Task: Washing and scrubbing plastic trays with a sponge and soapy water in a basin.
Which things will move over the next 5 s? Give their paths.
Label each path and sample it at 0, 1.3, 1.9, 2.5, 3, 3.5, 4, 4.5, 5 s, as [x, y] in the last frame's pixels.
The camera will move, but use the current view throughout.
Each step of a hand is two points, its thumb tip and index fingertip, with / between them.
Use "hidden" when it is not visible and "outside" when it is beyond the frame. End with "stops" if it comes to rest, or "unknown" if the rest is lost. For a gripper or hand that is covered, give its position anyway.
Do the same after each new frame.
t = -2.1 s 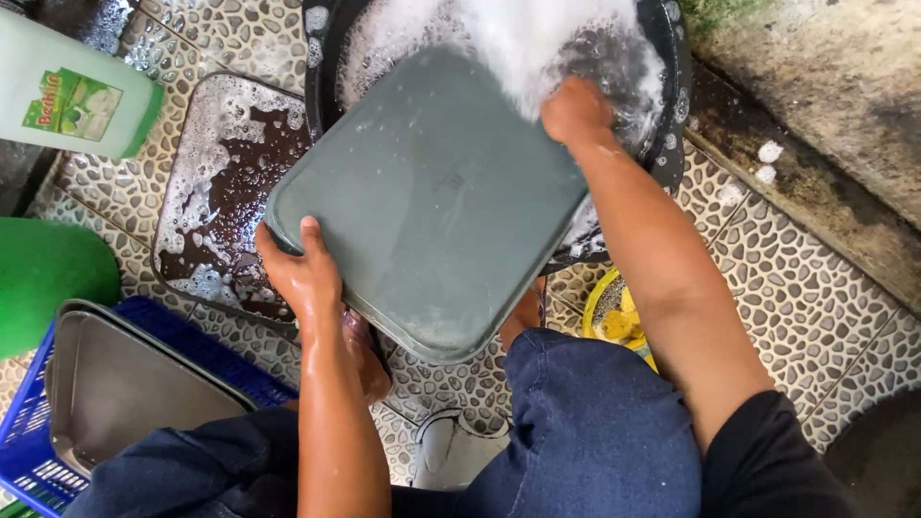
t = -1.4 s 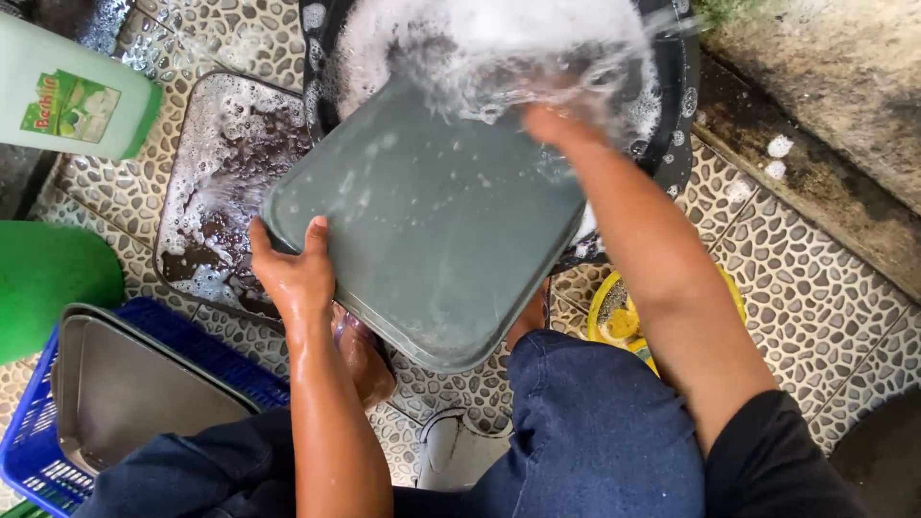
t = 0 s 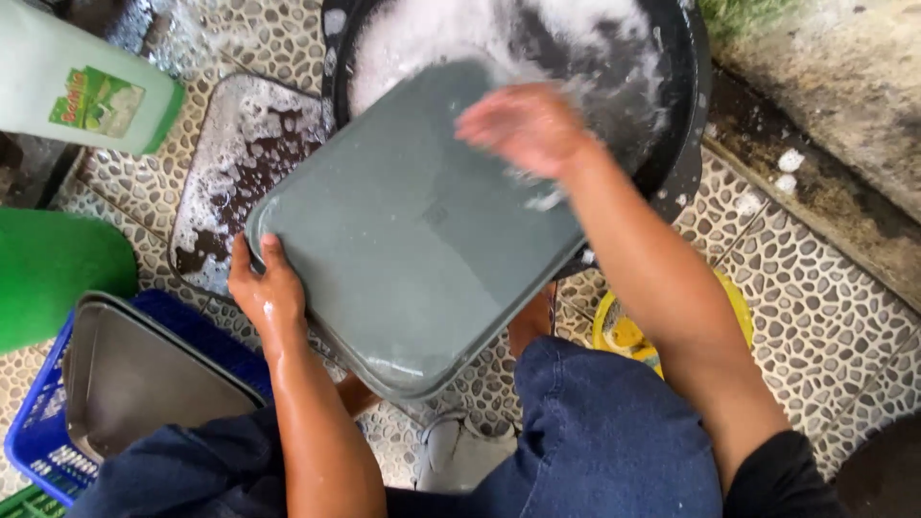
plastic tray with dark brown top and grey underside: [417, 227] [350, 146] [405, 190] [437, 161] [427, 181] [434, 180] [435, 169] [368, 137] [272, 188]
left hand: [266, 234]/[238, 237] [111, 366]/[108, 283] [329, 267]/[256, 206] [401, 245]/[344, 196] [391, 265]/[370, 219] [410, 245]/[380, 218] [371, 205]/[343, 210] [332, 175]/[324, 174] [244, 266]/[231, 282]
right hand: [492, 101]/[472, 114] [631, 2]/outside [551, 129]/[550, 105] [411, 171]/[390, 153] [605, 77]/[596, 76] [428, 118]/[421, 104] [529, 119]/[520, 115] [446, 241]/[425, 190] [575, 122]/[571, 121]

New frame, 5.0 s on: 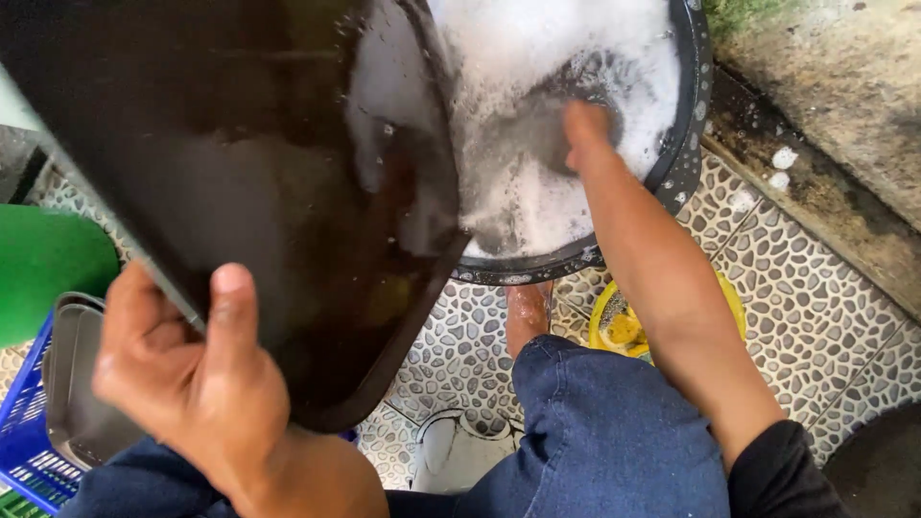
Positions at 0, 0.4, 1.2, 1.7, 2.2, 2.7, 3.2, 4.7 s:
plastic tray with dark brown top and grey underside: [259, 180] [266, 181] [329, 212] [278, 212] [286, 219] [255, 158] [234, 168] [208, 139]
left hand: [229, 264]/[215, 281] [221, 257]/[216, 294] [267, 297]/[234, 257] [203, 347]/[128, 267] [214, 300]/[171, 246] [224, 280]/[133, 227] [210, 320]/[28, 298] [83, 150]/outside
right hand: [571, 115]/[566, 114] [457, 80]/[426, 85] [458, 56]/[442, 10] [607, 75]/[599, 75] [513, 11]/[510, 15] [451, 48]/[413, 41] [554, 84]/[548, 78] [538, 91]/[536, 89]

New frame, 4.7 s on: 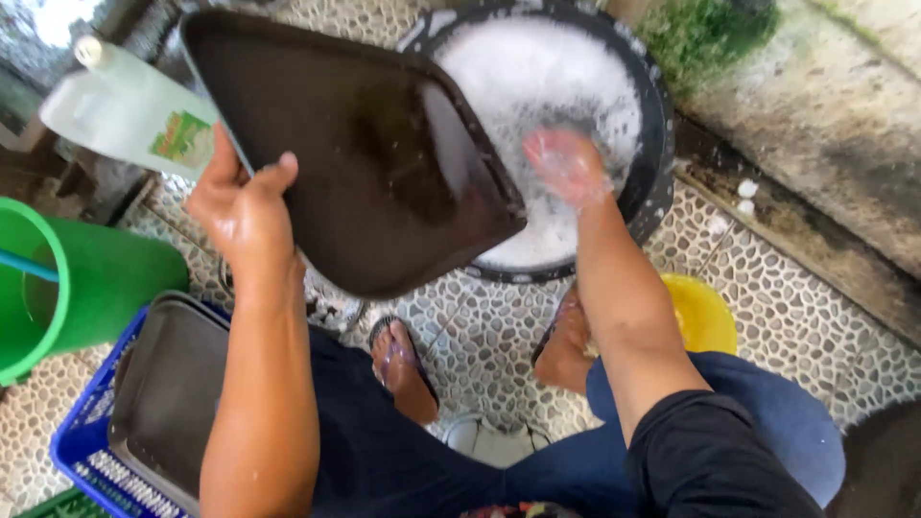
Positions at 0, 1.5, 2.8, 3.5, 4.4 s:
plastic tray with dark brown top and grey underside: [357, 151] [363, 173] [378, 135] [374, 152] [338, 148]
left hand: [295, 154]/[233, 106] [289, 179]/[245, 147] [316, 168]/[262, 131] [302, 181]/[252, 147] [290, 187]/[216, 151]
right hand: [548, 136]/[547, 134] [591, 147]/[573, 146] [527, 99]/[500, 89] [591, 145]/[586, 141] [534, 162]/[531, 150]

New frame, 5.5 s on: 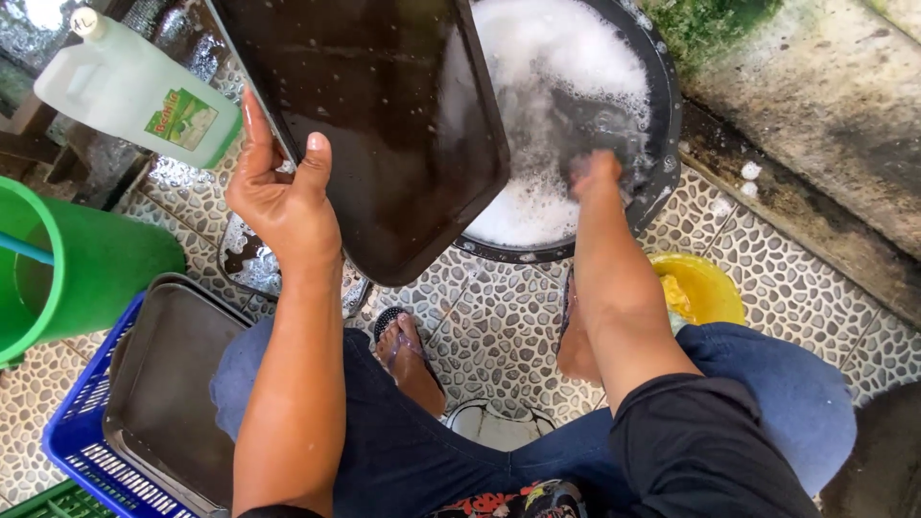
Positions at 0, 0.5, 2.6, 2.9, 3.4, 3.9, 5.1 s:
plastic tray with dark brown top and grey underside: [371, 104] [373, 101] [396, 117] [391, 117] [387, 114] [432, 128] [462, 179]
left hand: [318, 135]/[249, 100] [321, 133]/[254, 96] [340, 140]/[271, 101] [335, 140]/[266, 103] [339, 172]/[275, 104] [383, 177]/[319, 120] [427, 225]/[414, 215]
right hand: [594, 154]/[591, 147] [485, 22]/[470, 21] [511, 68]/[488, 55] [517, 88]/[512, 98] [561, 135]/[556, 127] [397, 133]/[384, 89] [379, 187]/[364, 164]

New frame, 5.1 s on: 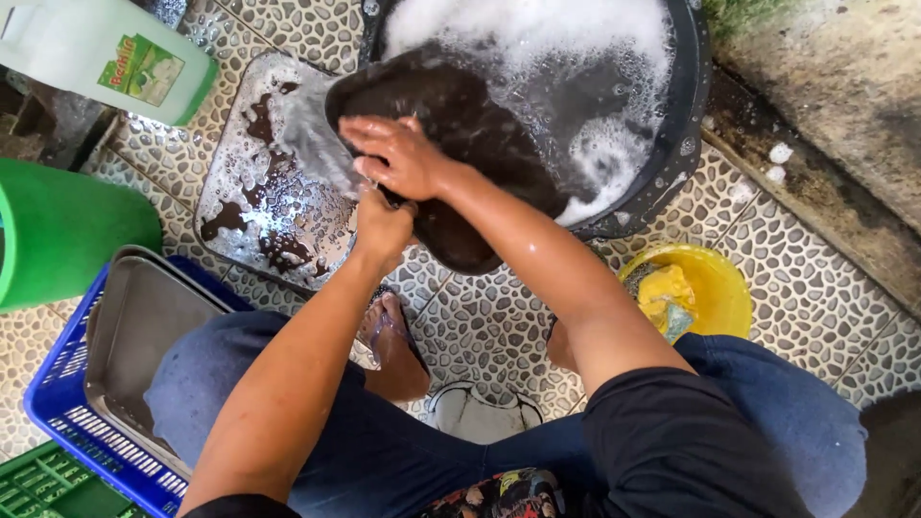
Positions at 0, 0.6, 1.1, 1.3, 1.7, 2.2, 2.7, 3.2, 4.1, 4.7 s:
plastic tray with dark brown top and grey underside: [453, 151] [452, 174] [371, 145] [338, 163] [306, 186] [315, 181] [305, 201] [231, 199] [270, 178] [278, 182]
left hand: [412, 202]/[398, 191] [412, 207]/[392, 196] [312, 184]/[284, 157] [275, 178]/[253, 147] [213, 200]/[206, 167] [218, 182]/[200, 209] [191, 209]/[129, 258] [123, 240]/[80, 255] [167, 186]/[105, 101] [175, 194]/[107, 84]
right hand: [358, 158]/[342, 129] [501, 105]/[509, 100] [541, 128]/[540, 138] [508, 88]/[514, 114] [525, 98]/[520, 99] [333, 56]/[314, 41] [419, 126]/[403, 101] [522, 104]/[515, 99] [436, 115]/[409, 136] [480, 70]/[475, 62]

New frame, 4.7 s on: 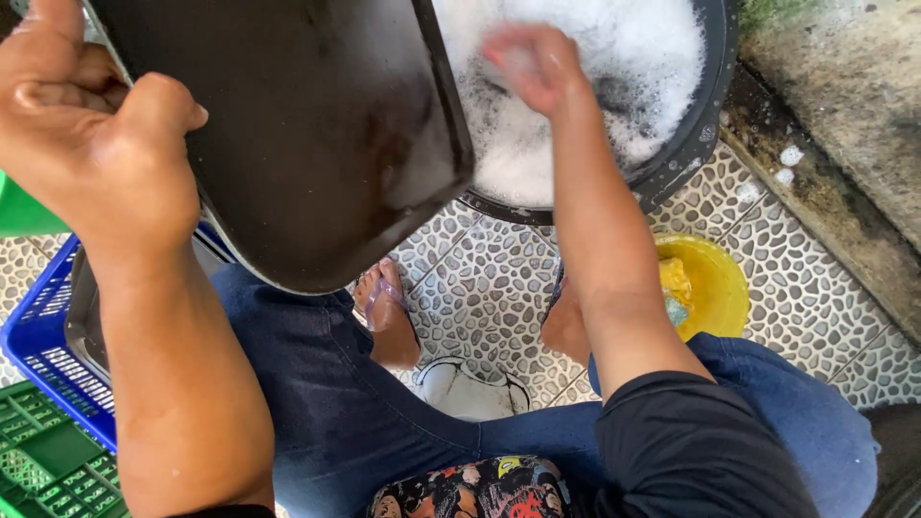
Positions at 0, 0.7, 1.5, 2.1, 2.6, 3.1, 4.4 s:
plastic tray with dark brown top and grey underside: [295, 104] [235, 117] [326, 62] [289, 33] [223, 111] [215, 160] [173, 290]
left hand: [188, 98]/outside [130, 153]/outside [138, 136]/[58, 48] unknown
right hand: [504, 35]/[499, 27] [456, 52]/[463, 41] [523, 18]/[482, 30] outside [453, 25]/[445, 30] [401, 107]/[372, 81] [256, 247]/[226, 225]

